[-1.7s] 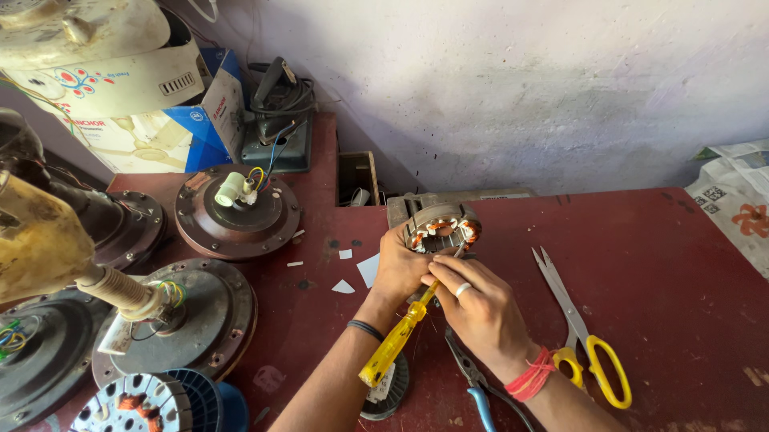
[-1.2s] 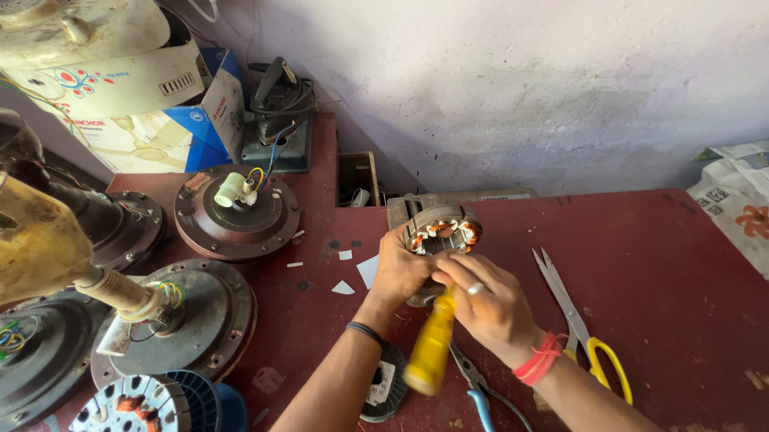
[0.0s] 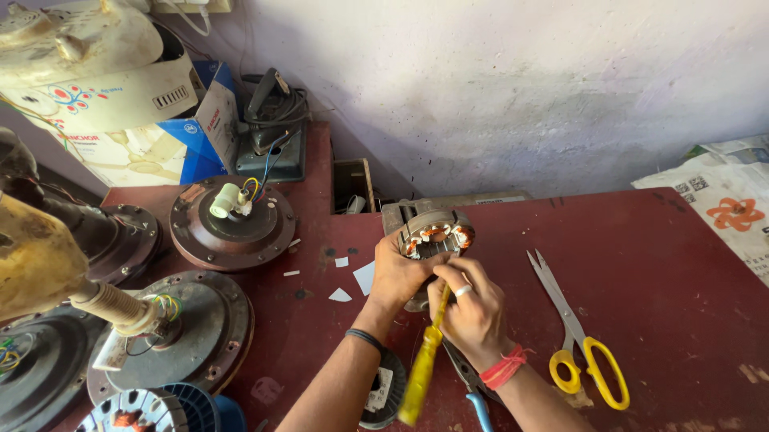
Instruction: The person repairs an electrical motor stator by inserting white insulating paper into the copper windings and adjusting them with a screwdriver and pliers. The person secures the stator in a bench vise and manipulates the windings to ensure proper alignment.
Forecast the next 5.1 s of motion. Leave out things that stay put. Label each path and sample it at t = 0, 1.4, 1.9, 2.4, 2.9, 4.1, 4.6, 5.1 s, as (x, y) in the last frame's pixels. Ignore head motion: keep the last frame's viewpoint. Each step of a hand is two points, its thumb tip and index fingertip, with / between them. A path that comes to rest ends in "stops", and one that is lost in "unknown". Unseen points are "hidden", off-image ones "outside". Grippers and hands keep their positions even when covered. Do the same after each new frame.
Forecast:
yellow-handled screwdriver: (433, 336) (463, 345) (457, 346) (554, 357) (476, 267) (463, 253) (439, 253) (525, 300)
left hand: (451, 255)/(443, 230) (457, 258)/(445, 232) (456, 258)/(445, 231) (429, 245)/(430, 214) (406, 192)/(441, 201) (443, 247)/(411, 206) (444, 252)/(416, 211) (432, 248)/(423, 221)
right hand: (437, 277)/(441, 266) (455, 270)/(460, 276) (456, 270)/(457, 274) (527, 283)/(521, 279) (459, 264)/(463, 268) (469, 255)/(481, 246) (459, 251)/(470, 253) (527, 335)/(527, 338)

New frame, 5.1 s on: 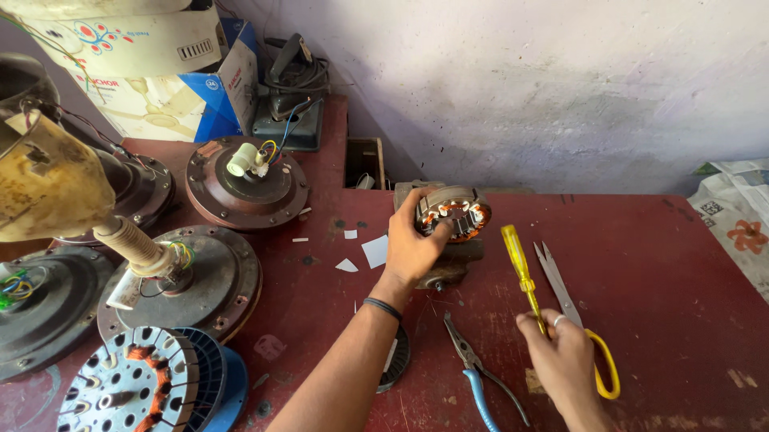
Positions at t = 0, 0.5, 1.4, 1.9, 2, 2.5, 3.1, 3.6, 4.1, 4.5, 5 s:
yellow-handled screwdriver: (527, 286) (496, 313) (594, 296) (552, 297) (541, 299) (533, 297) (576, 258) (538, 263) (554, 268) (510, 300) (489, 307)
left hand: (446, 222)/(440, 195) (437, 225)/(445, 195) (446, 228)/(432, 210) (456, 244)/(467, 220) (455, 243)/(466, 223) (450, 240)/(466, 226) (454, 246)/(467, 226) (456, 245)/(468, 227) (468, 235)/(467, 231) (467, 236)/(466, 236) (462, 241)/(467, 230)
right hand: (526, 318)/(525, 322) (498, 331)/(506, 317) (531, 278)/(534, 273) (504, 259)/(513, 257) (498, 262)/(505, 258) (494, 260)/(501, 258) (527, 249)/(534, 242) (512, 247)/(514, 247) (532, 271)/(534, 274) (504, 310)/(516, 301) (483, 233)/(490, 226)

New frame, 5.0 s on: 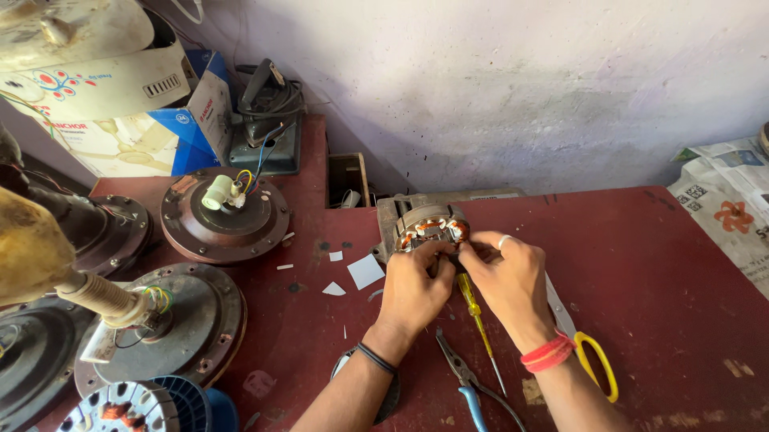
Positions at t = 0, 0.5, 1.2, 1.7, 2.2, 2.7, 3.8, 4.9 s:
left hand: (445, 260)/(450, 248) (440, 271)/(447, 247) (440, 269)/(448, 251) (443, 266)/(454, 248) (442, 258)/(453, 242) (438, 268)/(458, 244) (435, 258)/(451, 284) (396, 214)/(401, 234)
right hand: (467, 249)/(473, 240) (454, 244)/(469, 247) (460, 250)/(481, 220) (482, 313)/(485, 296) (473, 316)/(471, 308) (474, 325)/(472, 317) (447, 244)/(457, 250) (497, 352)/(493, 343)

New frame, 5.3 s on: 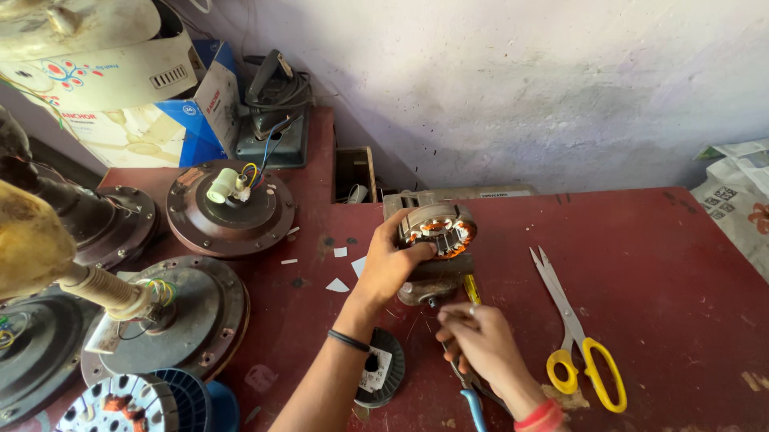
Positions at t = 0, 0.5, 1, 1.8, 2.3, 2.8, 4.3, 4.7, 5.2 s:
yellow-handled screwdriver: (473, 294) (484, 325) (502, 290) (462, 328) (383, 320) (542, 306) (523, 298) (517, 312) (511, 312)
left hand: (432, 253)/(427, 215) (437, 264)/(435, 231) (436, 260)/(433, 228) (436, 263)/(434, 229) (435, 262)/(434, 227) (393, 361)/(378, 276) (432, 318)/(408, 303) (425, 298)/(397, 257) (444, 296)/(394, 240)
right hand: (448, 323)/(444, 318) (487, 362)/(494, 354) (494, 309)/(492, 306) (443, 323)/(448, 313) (408, 323)/(407, 309) (514, 324)/(511, 321) (510, 302)/(514, 299) (504, 307)/(509, 308) (503, 304)/(500, 305)

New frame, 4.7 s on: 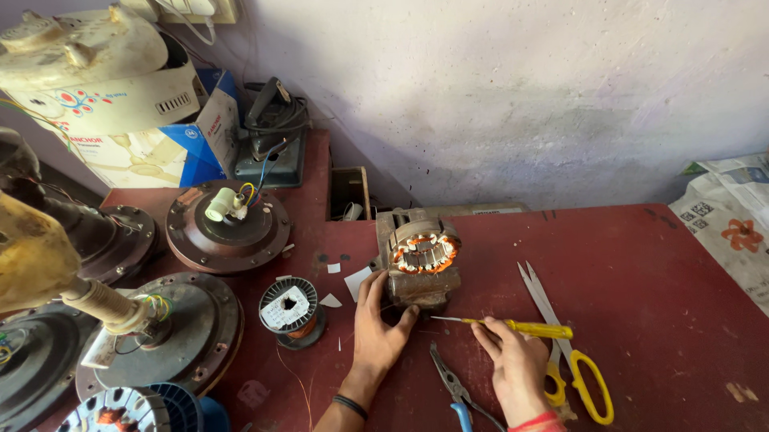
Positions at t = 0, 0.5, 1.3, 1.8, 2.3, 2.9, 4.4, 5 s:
left hand: (414, 311)/(387, 271) (432, 309)/(384, 255) (447, 286)/(408, 250) (437, 284)/(408, 245) (436, 291)/(400, 254) (430, 302)/(384, 259) (400, 306)/(387, 263) (386, 322)/(383, 306)
right hand: (492, 321)/(497, 322) (491, 318)/(489, 319) (493, 317)/(488, 319) (481, 319)/(478, 320) (483, 325)/(494, 317) (452, 421)/(463, 377) (422, 327)/(418, 337) (483, 327)/(486, 314)

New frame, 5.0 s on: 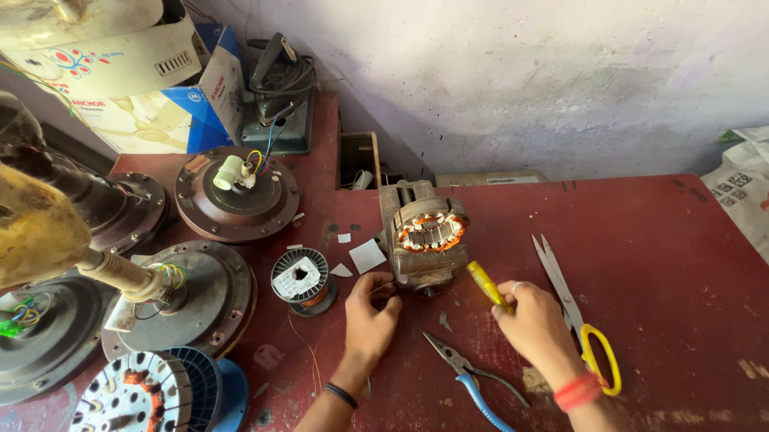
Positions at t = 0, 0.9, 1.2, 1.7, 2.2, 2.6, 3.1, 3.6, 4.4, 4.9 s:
yellow-handled screwdriver: (501, 304) (348, 335) (359, 329) (375, 291) (365, 300) (368, 303) (347, 330) (337, 339) stops
left hand: (395, 298)/(392, 281) (364, 309)/(367, 327) (370, 305)/(368, 324) (358, 298)/(351, 295) (337, 309)/(337, 275) (358, 314)/(354, 261) (317, 343)/(328, 296) (380, 268)/(376, 253) (354, 259)/(358, 246) (350, 260)/(355, 247)
right hand: (493, 305)/(498, 292) (360, 335)/(362, 325) (363, 331)/(366, 318) (387, 298)/(387, 288) (491, 248)/(495, 241) (478, 260)/(479, 255) (432, 301)/(433, 306) (424, 296)/(429, 302) (427, 296)/(429, 307) (430, 297)/(425, 308)

